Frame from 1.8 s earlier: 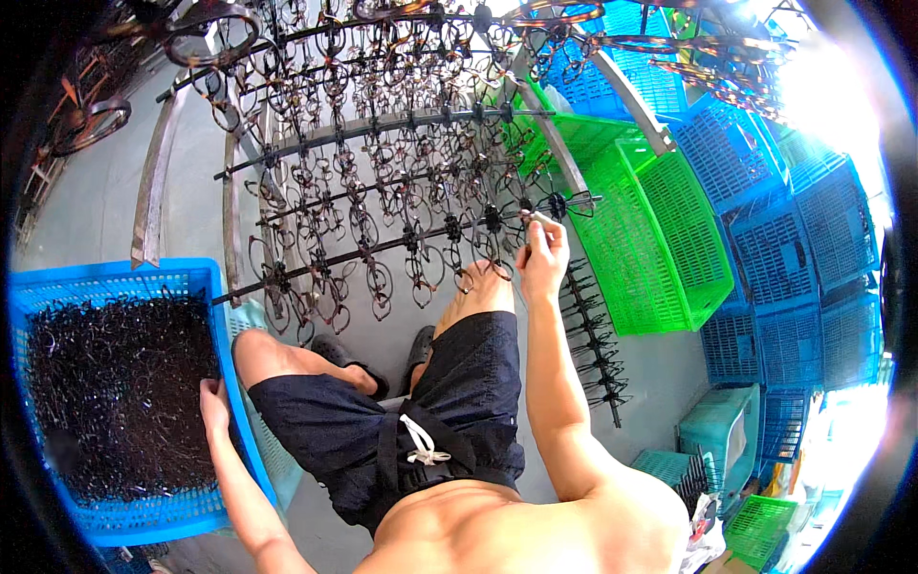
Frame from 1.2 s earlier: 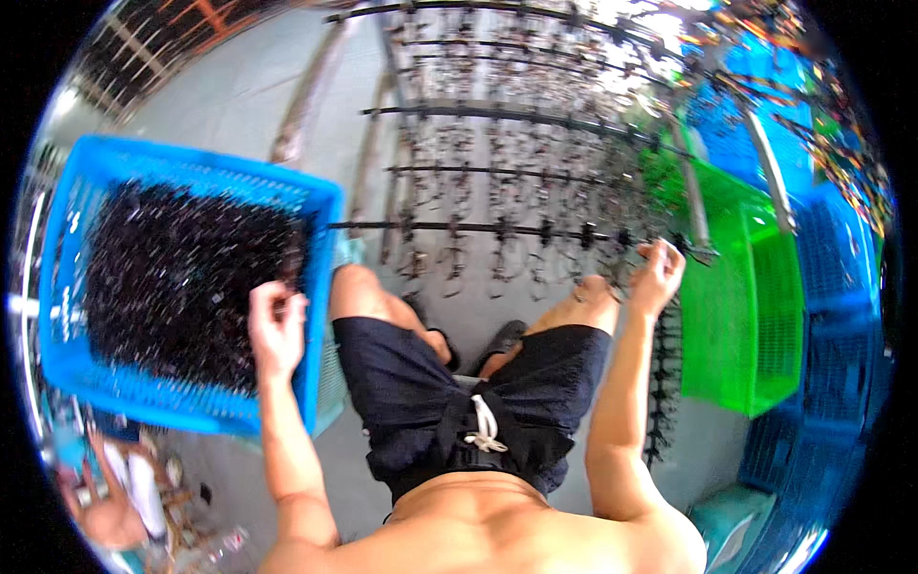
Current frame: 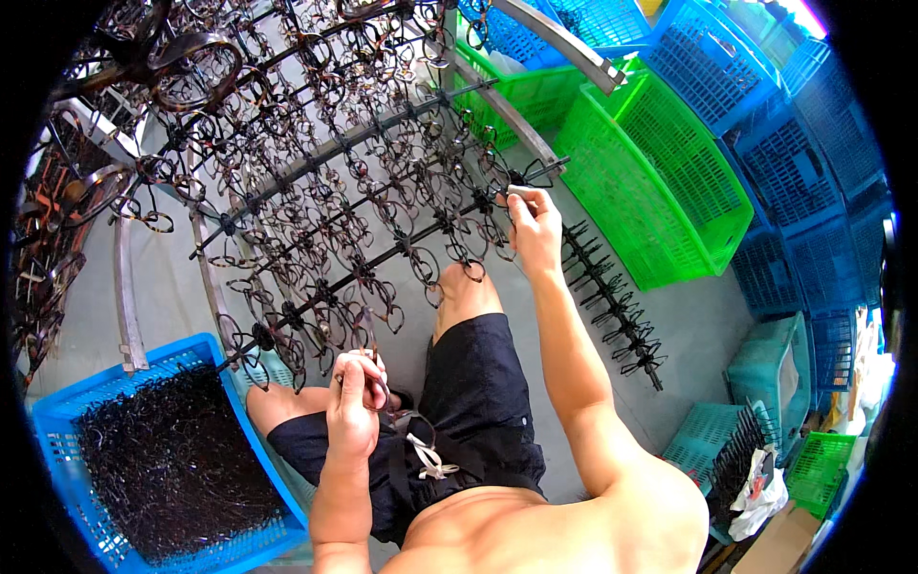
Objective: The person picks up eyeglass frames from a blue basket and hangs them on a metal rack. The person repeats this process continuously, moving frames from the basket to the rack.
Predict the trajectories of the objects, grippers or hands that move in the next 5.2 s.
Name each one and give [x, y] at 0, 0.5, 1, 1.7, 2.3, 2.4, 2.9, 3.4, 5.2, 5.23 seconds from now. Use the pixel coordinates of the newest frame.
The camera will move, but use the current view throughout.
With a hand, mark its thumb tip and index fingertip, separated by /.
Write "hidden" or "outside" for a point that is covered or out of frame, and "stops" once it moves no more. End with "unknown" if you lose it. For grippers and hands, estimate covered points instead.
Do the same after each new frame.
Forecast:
black rod loaded with eyeglass frames: [404, 244] [404, 244] [404, 244] [404, 244] [404, 244] [404, 244] [404, 244] [404, 244] [430, 270] [426, 270]
tortoiseshell eyeglass frame: [387, 402] [400, 386] [413, 392] [376, 369] [381, 359] [389, 354] [457, 296] [548, 203] hidden hidden
left hand: [347, 363]/[369, 371] [336, 324]/[367, 342] [381, 338]/[397, 344] [337, 397]/[356, 415] [349, 385]/[366, 402] [357, 379]/[375, 394] [450, 342]/[462, 339] [240, 379]/[228, 361] [306, 335]/[303, 329] [304, 334]/[301, 328]
right hand: [513, 196]/[511, 193] [512, 188]/[510, 190] [510, 189]/[503, 191] [522, 197]/[509, 193] [516, 186]/[504, 188] [517, 186]/[504, 189] [476, 310]/[465, 296] [559, 183]/[556, 176] [600, 209]/[599, 201] [594, 214]/[593, 206]

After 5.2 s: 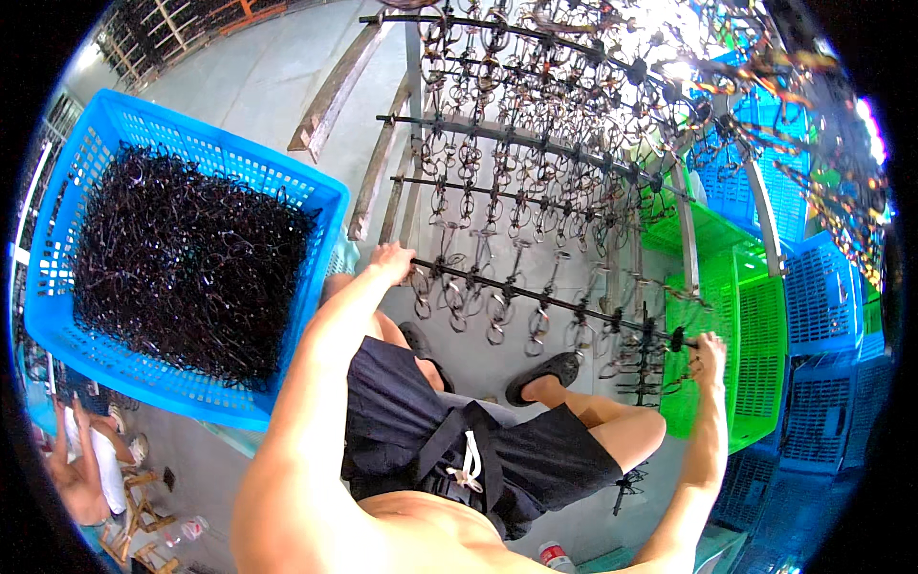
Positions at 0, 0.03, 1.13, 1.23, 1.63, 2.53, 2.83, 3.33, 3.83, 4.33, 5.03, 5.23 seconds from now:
black rod loaded with eyeglass frames: [545, 298] [541, 295] [528, 299] [520, 303] [526, 292] [509, 290] stops
black rod with wire clips: [643, 395] [643, 395] [643, 395] [643, 395] [643, 395] [634, 416] [663, 424] [616, 342] [554, 275] [520, 253] stops
dark eyeglass frame: hidden hidden hidden hidden hidden hidden hidden hidden hidden hidden [275, 304] [290, 315]
left hand: [414, 265]/[414, 258] [412, 262]/[411, 255] [354, 248]/[350, 242] [354, 257]/[351, 251] [389, 261]/[386, 254] [485, 274]/[488, 261] [544, 321]/[550, 306] [437, 267]/[467, 271] [401, 237]/[417, 240] [415, 220]/[426, 228] [277, 307]/[280, 309] [293, 313]/[292, 308]
right hand: [698, 354]/[702, 348] [693, 354]/[696, 348] [625, 326]/[627, 312] [622, 324]/[625, 309] [617, 306]/[627, 289] [636, 449]/[639, 467] [660, 495]/[665, 509] [698, 394]/[742, 371] [620, 285]/[654, 263] [610, 288]/[649, 266] [602, 292]/[645, 275] [464, 319]/[458, 298]

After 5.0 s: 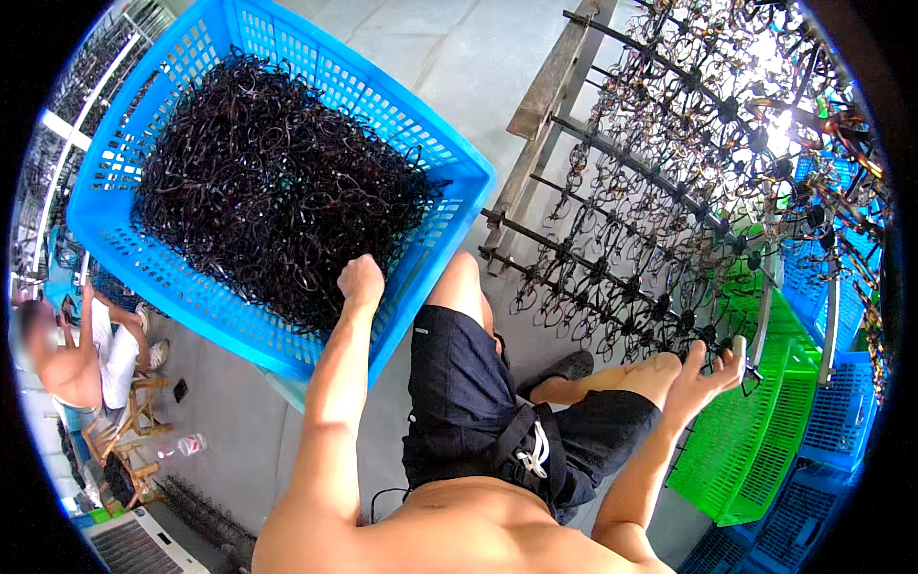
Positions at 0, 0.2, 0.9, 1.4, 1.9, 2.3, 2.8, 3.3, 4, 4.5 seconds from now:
dark eyeglass frame: [364, 258] [395, 280] [555, 329] [554, 296] [551, 280] stops
dark eyeglass frame: hidden hidden [351, 304] [358, 285] [417, 285] [473, 271] [607, 315] [594, 304] [588, 298] [601, 310]
bunch of dark eyeglass frames: hidden hidden hidden hidden hidden hidden hidden [344, 256] [368, 271] [489, 312]
left hand: [368, 264]/[369, 265] [404, 281]/[403, 275] [350, 318]/[356, 311] [349, 265]/[358, 268] [397, 265]/[409, 254] [476, 284]/[481, 267] [376, 272]/[352, 260] [352, 274]/[351, 267] [358, 244]/[364, 238] [508, 308]/[511, 311]
right hand: [695, 344]/[731, 341] [589, 337]/[584, 315] [567, 325]/[557, 313] [568, 295]/[556, 284] [566, 263]/[551, 267] [570, 269]/[556, 272] [604, 326]/[591, 317] [601, 305]/[590, 293] [613, 285]/[603, 283] [567, 349]/[544, 345]

